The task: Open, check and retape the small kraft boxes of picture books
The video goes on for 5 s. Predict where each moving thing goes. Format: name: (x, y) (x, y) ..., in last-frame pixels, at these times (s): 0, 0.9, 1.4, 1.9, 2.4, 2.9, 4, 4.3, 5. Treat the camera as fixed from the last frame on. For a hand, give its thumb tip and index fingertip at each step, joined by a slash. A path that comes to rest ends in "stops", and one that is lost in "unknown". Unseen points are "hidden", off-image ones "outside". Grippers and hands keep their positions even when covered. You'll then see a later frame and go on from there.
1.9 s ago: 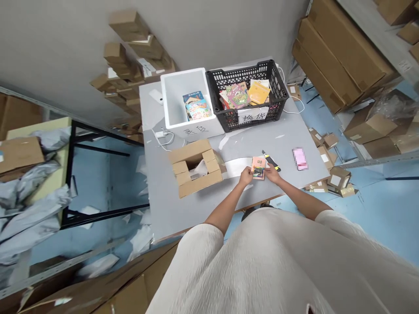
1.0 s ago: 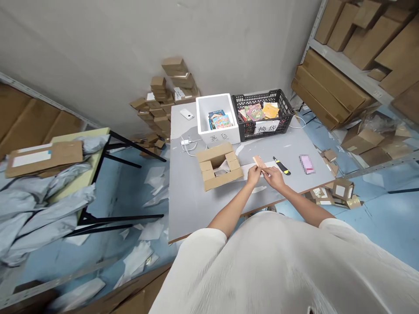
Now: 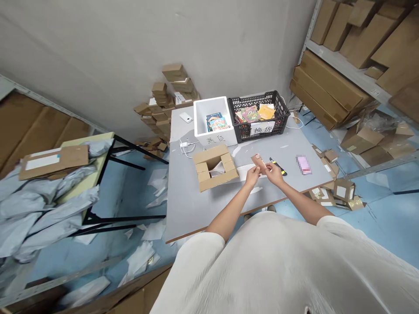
small pink picture book: (259, 163) (254, 155) (254, 133) (255, 119) (253, 113) stops
opened kraft box: (215, 167) (215, 167) (215, 167) (215, 167) (215, 167) (215, 167) (216, 167) (217, 167) (198, 186)
left hand: (260, 165)/(261, 166) (252, 162)/(253, 163) (252, 142)/(251, 143) (255, 129)/(251, 130) (254, 135)/(251, 136) (233, 149)/(232, 148) (204, 176)/(200, 174) (206, 180)/(207, 179) (188, 211)/(188, 205)
right hand: (264, 168)/(263, 167) (259, 163)/(263, 163) (260, 139)/(262, 139) (261, 127)/(263, 125) (262, 134)/(262, 132) (250, 148)/(250, 147) (234, 167)/(235, 163) (235, 168)/(236, 165) (223, 181)/(221, 178)

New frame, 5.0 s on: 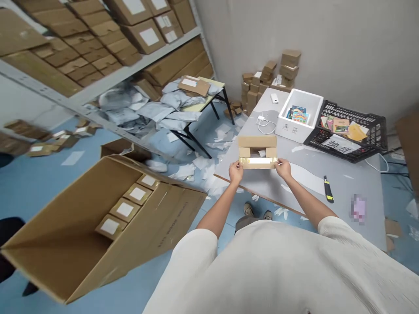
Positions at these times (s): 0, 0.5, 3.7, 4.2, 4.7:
opened kraft box: (257, 154) (223, 154) hidden (205, 169) (205, 169)
sealed kraft box with white labels: hidden (85, 260) (123, 236) (85, 216) (70, 182)
left hand: (241, 165)/(242, 162) (201, 175)/(203, 172) (139, 238)/(136, 241) (109, 219)/(102, 222) (101, 192)/(92, 186)
right hand: (276, 164)/(274, 160) (236, 163)/(235, 160) (138, 232)/(140, 227) (114, 209)/(115, 205) (113, 181)/(113, 177)

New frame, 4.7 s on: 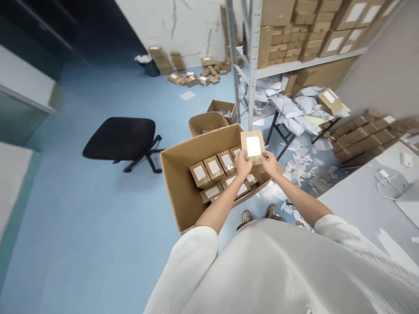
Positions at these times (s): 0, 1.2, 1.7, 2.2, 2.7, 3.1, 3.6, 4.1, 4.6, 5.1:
sealed kraft box with white labels: (253, 147) (377, 210) (381, 220) stops
left hand: (250, 159)/(247, 151) (358, 210)/(364, 207) (340, 192)/(345, 189) (281, 177)/(283, 173) (243, 179)/(244, 175) (229, 179)/(227, 175) (230, 176)/(229, 173) (232, 175)/(229, 172) (232, 171)/(227, 168) (230, 167)/(226, 158)
right hand: (262, 158)/(261, 153) (371, 221)/(371, 217) (354, 198)/(352, 192) (293, 178)/(290, 173) (255, 176)/(251, 173) (241, 171)/(238, 169) (239, 172)/(237, 171) (236, 172)/(235, 169) (234, 166)/(235, 164) (238, 161)/(238, 157)

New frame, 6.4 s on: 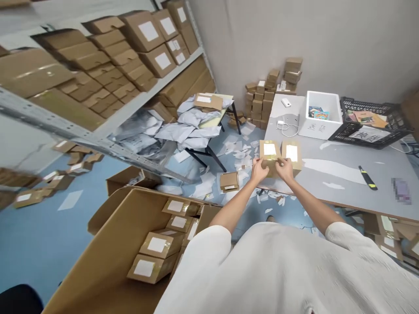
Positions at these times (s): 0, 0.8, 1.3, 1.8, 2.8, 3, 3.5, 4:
sealed kraft box with white labels: (270, 154) (285, 154) stops
sealed kraft box with white labels: (177, 207) (177, 207) (177, 207) (177, 207) (177, 205) (178, 204) (175, 209) (146, 233)
left hand: (267, 167)/(265, 158) (261, 174)/(261, 164) (191, 215)/(188, 205) (166, 247)/(162, 237) (183, 229)/(180, 225) (185, 229)/(181, 224) (184, 232)/(182, 228) (150, 239)/(152, 237)
right hand: (277, 163)/(276, 159) (269, 171)/(265, 167) (204, 203)/(200, 201) (180, 223)/(179, 218) (188, 212)/(189, 200) (188, 213)/(191, 200) (185, 219)/(186, 204) (161, 238)/(164, 220)

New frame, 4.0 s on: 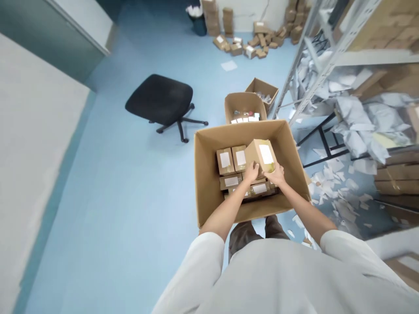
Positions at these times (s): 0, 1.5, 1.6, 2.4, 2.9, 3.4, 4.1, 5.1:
sealed kraft box with white labels: (413, 274) (413, 274) (413, 274) (413, 274) (413, 274) (413, 274) (413, 274) outside
sealed kraft box with white labels: (261, 157) outside outside outside outside outside outside outside
left hand: (258, 163)/(256, 160) (404, 256)/(410, 246) (407, 253)/(413, 247) (416, 274)/outside outside (413, 280)/outside (403, 252)/(400, 245) outside
right hand: (264, 173)/(273, 163) (397, 260)/outside (402, 255)/(413, 261) outside outside outside unknown

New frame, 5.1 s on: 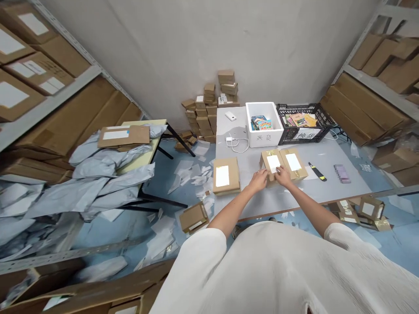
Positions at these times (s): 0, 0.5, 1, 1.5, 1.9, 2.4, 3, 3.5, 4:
sealed kraft box with white labels: (293, 164) (293, 164) (293, 164) (293, 164) (291, 163) (290, 160) (278, 165) (273, 166) (274, 165)
sealed kraft box with white labels: (272, 164) (261, 166) (251, 171) stops
left hand: (265, 180)/(271, 172) (261, 180)/(261, 173) (242, 187)/(240, 179) (242, 183)/(241, 177) (270, 178)/(272, 169) (288, 176)/(288, 167) (260, 180)/(261, 173) (263, 180)/(265, 174) (269, 178)/(269, 171)
right hand: (276, 173)/(275, 169) (269, 174)/(268, 165) (256, 187)/(257, 173) (265, 178)/(265, 171) (286, 171)/(285, 164) (293, 170)/(292, 161) (276, 181)/(272, 167) (277, 179)/(274, 171) (283, 176)/(281, 168)

